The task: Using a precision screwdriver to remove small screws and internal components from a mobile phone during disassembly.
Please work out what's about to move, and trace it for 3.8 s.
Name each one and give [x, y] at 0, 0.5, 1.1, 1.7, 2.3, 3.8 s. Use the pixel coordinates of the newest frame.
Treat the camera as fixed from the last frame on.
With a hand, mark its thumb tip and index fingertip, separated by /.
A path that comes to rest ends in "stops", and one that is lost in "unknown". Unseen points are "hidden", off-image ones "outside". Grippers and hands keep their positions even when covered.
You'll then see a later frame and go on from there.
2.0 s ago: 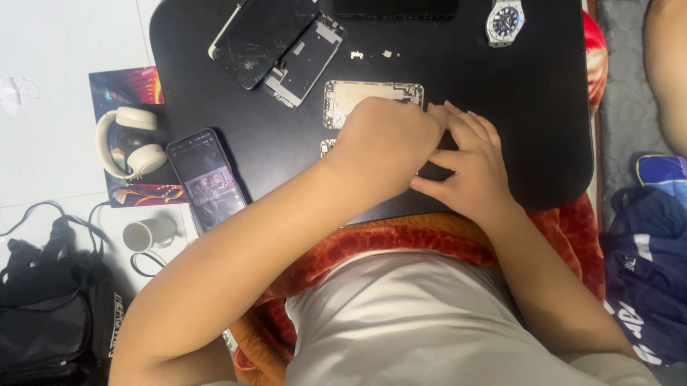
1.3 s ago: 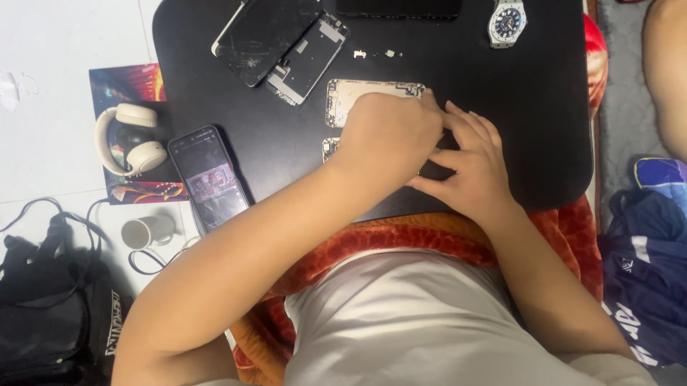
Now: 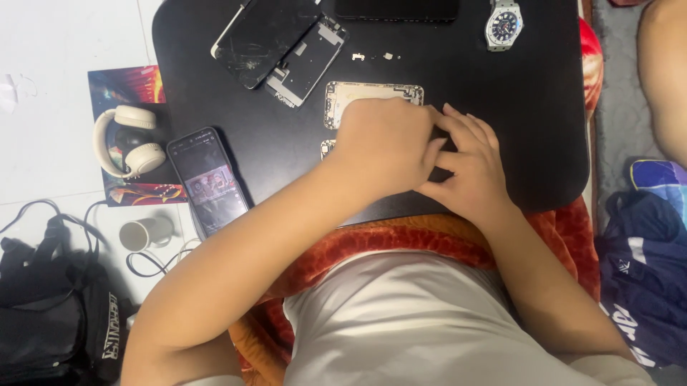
silver precision screwdriver: hidden [371, 133] [358, 140] [358, 158] [357, 157] [381, 124]
left hand: [428, 142]/[419, 131] [397, 143]/[382, 135] [361, 128]/[364, 130] [384, 144]/[380, 153] [376, 138]/[375, 156] [392, 127]/[396, 125]
right hand: [405, 178]/[416, 158] [401, 183]/[411, 145] stops

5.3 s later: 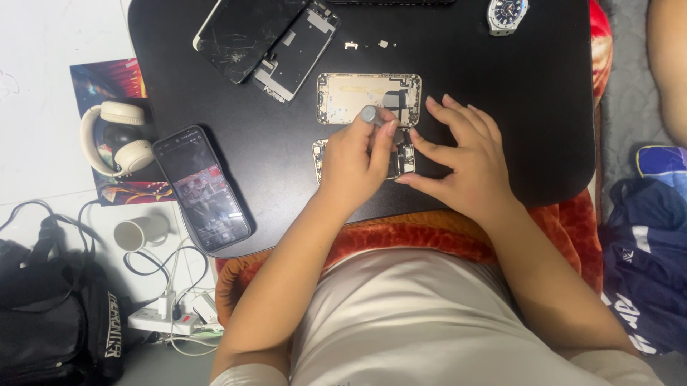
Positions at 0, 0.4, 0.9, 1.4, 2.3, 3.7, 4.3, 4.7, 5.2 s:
silver precision screwdriver: [376, 120] [377, 121] [376, 121] [374, 122] [291, 168] hidden [380, 119] [382, 126] [391, 131]
left hand: [392, 123]/[396, 122] [390, 125]/[396, 126] [386, 122]/[395, 125] [378, 119]/[390, 122] [286, 163]/[301, 156] [369, 158]/[362, 138] [396, 133]/[367, 93] [399, 138]/[371, 102] [403, 143]/[385, 106]
right hand: [400, 180]/[409, 140] [401, 179]/[409, 139] [401, 179]/[410, 139] [400, 183]/[410, 136] [357, 107]/[358, 108] [399, 181]/[408, 139] [403, 177]/[413, 142] stops

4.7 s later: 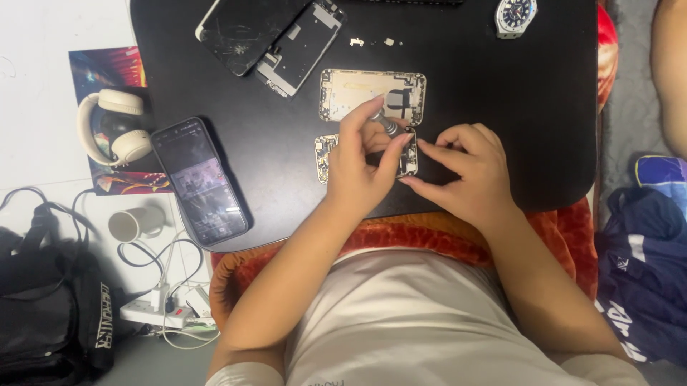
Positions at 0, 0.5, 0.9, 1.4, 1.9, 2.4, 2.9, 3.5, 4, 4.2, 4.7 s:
silver precision screwdriver: [388, 124] [396, 130] [402, 136] [432, 159] [418, 149] [422, 155] [417, 152] [417, 150] [416, 150] [422, 144] [394, 127]
left hand: [403, 137]/[377, 100] [407, 143]/[391, 104] [414, 147]/[403, 108] [418, 176]/[450, 158] [421, 174]/[435, 150] [406, 182]/[443, 158] [401, 182]/[443, 152] [404, 180]/[441, 149] [399, 182]/[431, 151] [411, 172]/[446, 143] [400, 143]/[382, 97]
right hand: [407, 176]/[419, 144] [406, 176]/[417, 147] [408, 174]/[420, 153] [421, 161]/[436, 154] [423, 160]/[430, 165] [422, 164]/[434, 164] [409, 171]/[423, 162] [409, 173]/[423, 165] [408, 173]/[423, 165] [410, 175]/[424, 164] [406, 175]/[414, 146]

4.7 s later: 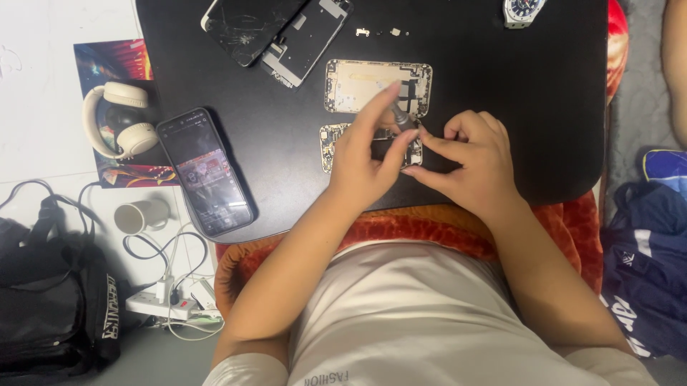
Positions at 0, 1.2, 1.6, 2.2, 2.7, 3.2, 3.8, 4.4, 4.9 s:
silver precision screwdriver: [400, 116] [413, 127] [434, 152] [246, 184] [349, 126] [399, 135] [421, 147] [411, 148] [397, 138]
left hand: [406, 133]/[389, 85] [420, 137]/[420, 97] [435, 163]/[463, 147] [270, 184]/[199, 172] [363, 135]/[333, 97] [409, 150]/[399, 114] [419, 168]/[435, 150] [399, 177]/[428, 150] [405, 158]/[426, 131]
right hand: [411, 166]/[420, 137] [411, 166]/[425, 144] [420, 153]/[440, 140] [408, 166]/[417, 131] [409, 167]/[417, 132] [411, 167]/[417, 134] [422, 157]/[429, 154] [417, 159]/[424, 152] [412, 165]/[424, 146]

